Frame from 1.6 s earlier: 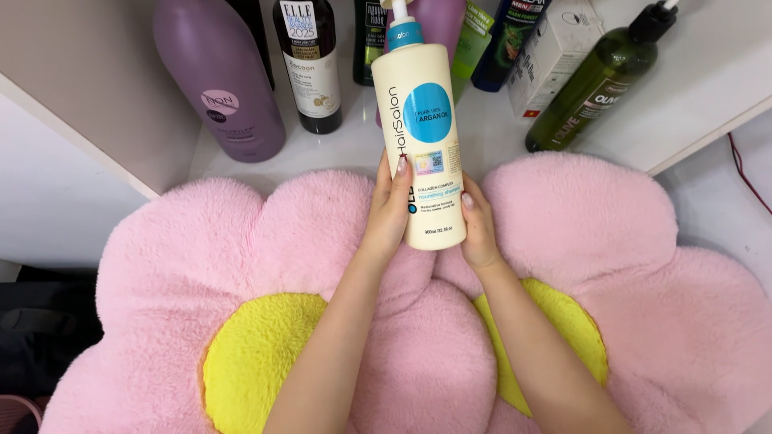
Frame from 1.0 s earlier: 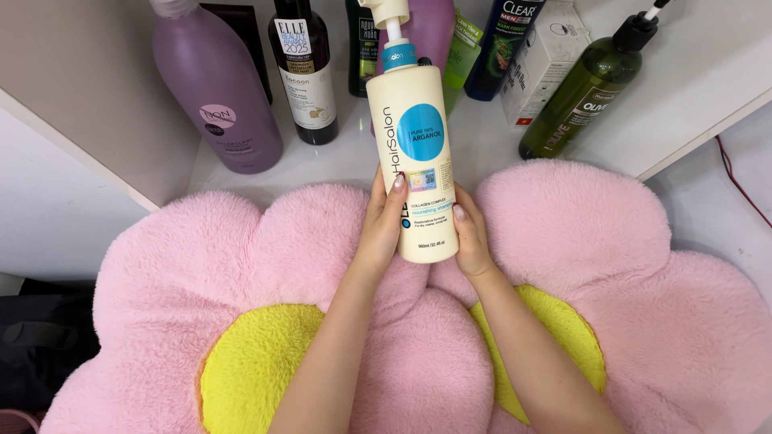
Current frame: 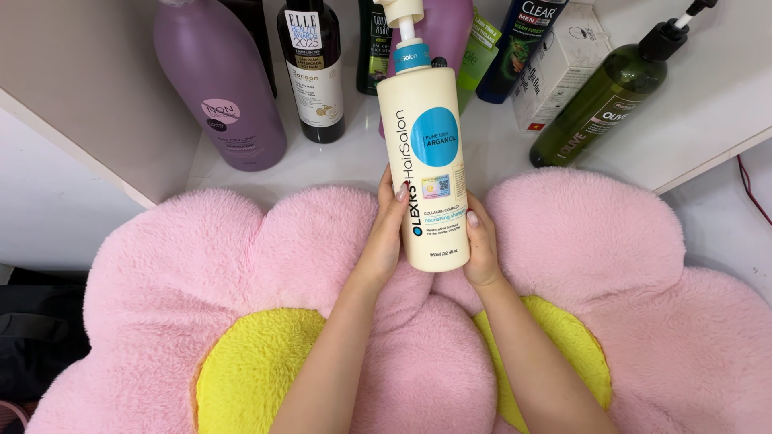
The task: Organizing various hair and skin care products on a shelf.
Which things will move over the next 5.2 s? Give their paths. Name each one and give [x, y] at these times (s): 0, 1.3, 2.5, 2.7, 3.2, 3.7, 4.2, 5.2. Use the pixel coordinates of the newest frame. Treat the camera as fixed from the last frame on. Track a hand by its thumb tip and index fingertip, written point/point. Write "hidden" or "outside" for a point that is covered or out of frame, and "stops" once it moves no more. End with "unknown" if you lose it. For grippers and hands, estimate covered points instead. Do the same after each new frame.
cream pump bottle with blue label: [426, 163] [421, 194] [435, 187] [442, 172] [521, 105] [525, 116] [560, 110] [560, 110]
pink-purple pump bottle: [445, 34] [445, 34] [445, 34] [445, 34] [445, 34] [445, 34] [427, 98] [431, 57]
left hand: [404, 186]/[399, 160] [378, 190]/[427, 188] [409, 190]/[423, 175] [429, 182]/[418, 153] [483, 175]/[460, 119] [469, 207]/[454, 156] [430, 165]/[373, 99] unknown
right hand: [472, 213]/[450, 185] [461, 231]/[449, 190] [476, 200]/[446, 195] [459, 220]/[454, 180] [464, 168]/[515, 123] [470, 173]/[533, 124] [424, 198]/[446, 146] unknown

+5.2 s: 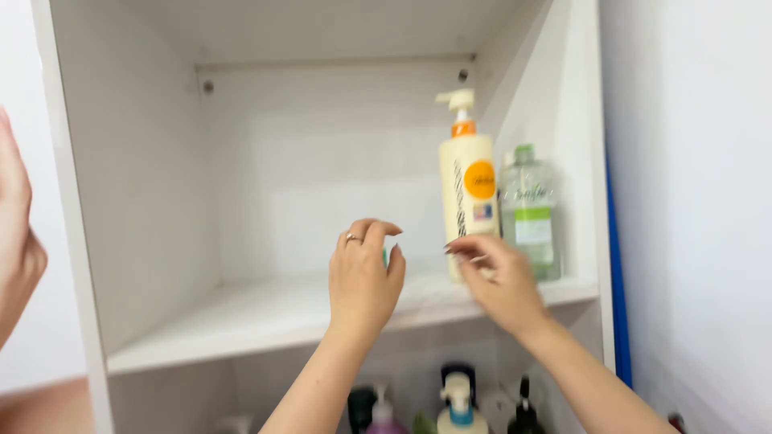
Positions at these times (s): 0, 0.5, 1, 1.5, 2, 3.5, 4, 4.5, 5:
cream pump bottle with orange label: [470, 203] [463, 214] [461, 210] [433, 220] outside outside outside outside outside
left hand: [395, 260]/[394, 243] [461, 223]/[442, 230] [467, 243]/[441, 231] [457, 279]/[414, 248] outside outside outside outside outside
right hand: [460, 264]/[452, 250] [463, 235]/[466, 191] [462, 240]/[476, 201] [444, 269]/[462, 215] outside outside outside outside outside

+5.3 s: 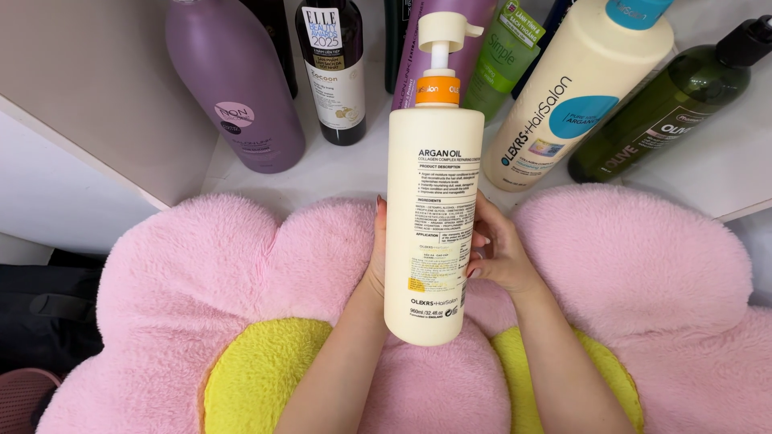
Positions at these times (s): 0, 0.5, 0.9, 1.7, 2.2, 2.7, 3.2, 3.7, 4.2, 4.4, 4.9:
cream pump bottle with orange label: [431, 219] [431, 178] [411, 105] [427, 97] [425, 92] [467, 130] stops
left hand: [370, 192]/[467, 199] [392, 177]/[425, 164] [447, 140]/[364, 92] [381, 101]/[303, 65] [363, 94]/[285, 28] [414, 87]/[432, 53] unknown
right hand: [469, 277]/[460, 187] [483, 215]/[467, 178] [412, 207]/[443, 129] [397, 183]/[444, 114] [394, 179]/[444, 110] [462, 177]/[531, 113] unknown

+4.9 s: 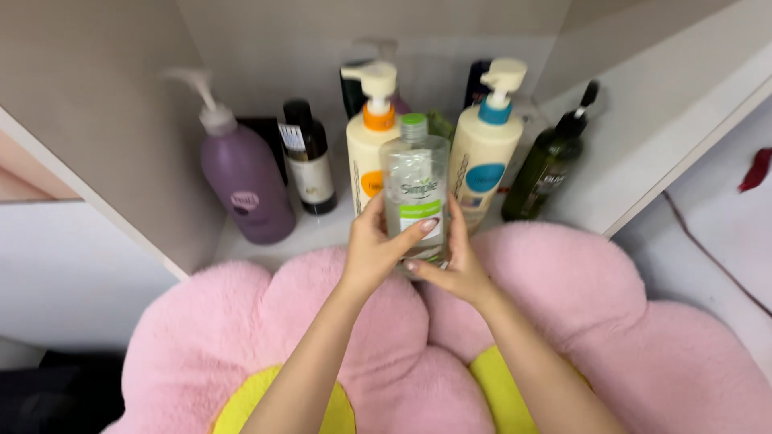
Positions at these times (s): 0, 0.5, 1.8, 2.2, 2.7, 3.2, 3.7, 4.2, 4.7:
clear Simple bottle with green cap: [417, 197] [425, 200] [421, 209] [418, 209] [408, 226] [410, 232] [306, 170] [299, 190] [313, 190]
dark bottle with white label and ELLE tag: [308, 160] [308, 160] [308, 160] [308, 160] [308, 160] [308, 160] [308, 160] [308, 160] [315, 133]
left hand: [426, 222]/[410, 191] [423, 227]/[421, 206] [409, 216]/[412, 214] [402, 215]/[408, 203] [393, 213]/[418, 214] [385, 212]/[423, 217] [334, 182]/[303, 152] [332, 194]/[288, 185] [337, 222]/[289, 194]
right hand: [412, 266]/[445, 192] [413, 245]/[442, 197] [413, 245]/[428, 204] [440, 226]/[440, 199] [413, 267]/[436, 206] [410, 273]/[437, 205] [357, 225]/[365, 177] [280, 112]/[274, 67] [318, 144]/[310, 107]

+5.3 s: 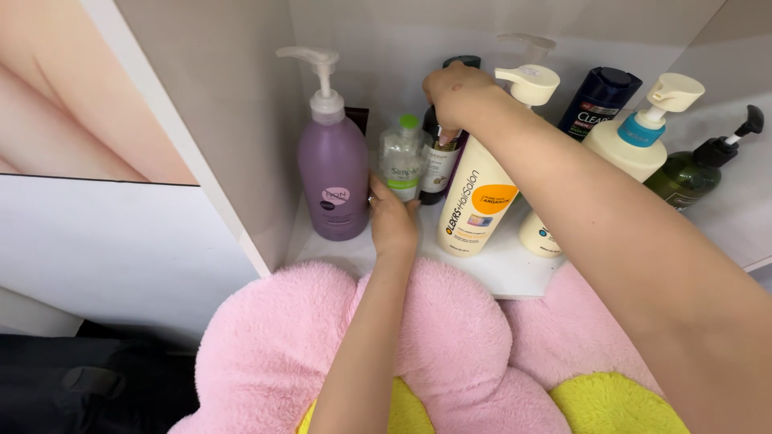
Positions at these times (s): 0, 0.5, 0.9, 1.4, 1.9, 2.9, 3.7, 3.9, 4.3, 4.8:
clear Simple bottle with green cap: [403, 163] [385, 156] [388, 142] [394, 162] stops
white and purple Lusy spray bottle: hidden hidden hidden hidden outside outside [459, 254] [464, 256] [460, 263] [463, 268]
left hand: [419, 204]/[364, 172] [403, 195]/[358, 174] [412, 182]/[368, 154] outside outside outside [434, 246]/[450, 232] [445, 253]/[449, 235] [442, 261]/[446, 246] [448, 268]/[453, 257]
right hand: [447, 143]/[438, 102] [457, 149]/[446, 116] [452, 127]/[445, 111] outside outside outside [481, 298]/[477, 249] [474, 305]/[477, 254] [467, 316]/[481, 269] [470, 321]/[480, 281]

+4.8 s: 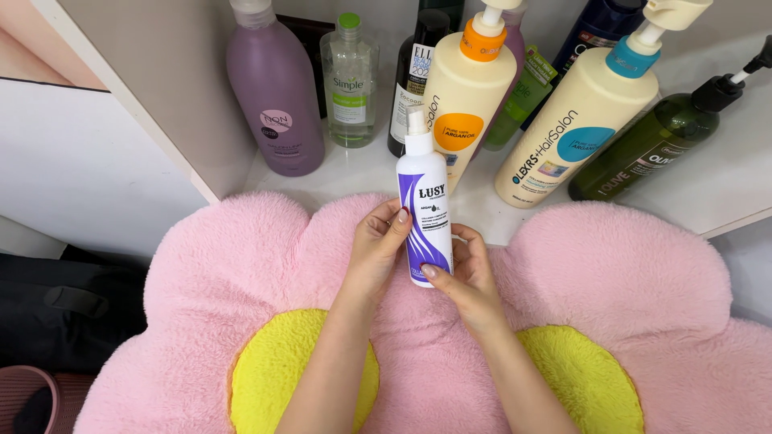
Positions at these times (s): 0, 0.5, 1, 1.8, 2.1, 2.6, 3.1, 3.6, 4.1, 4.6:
cream pump bottle with blue label: [575, 128] [575, 128] [575, 128] [575, 128] [575, 128] [575, 128] [575, 128] [575, 128] [575, 128] [534, 139]
white and purple Lusy spray bottle: [426, 212] [457, 152] hidden hidden hidden hidden hidden hidden hidden hidden
left hand: [408, 211]/[418, 201] [485, 214]/[440, 120] unknown
right hand: [427, 268]/[445, 228] [457, 235]/[476, 178] unknown

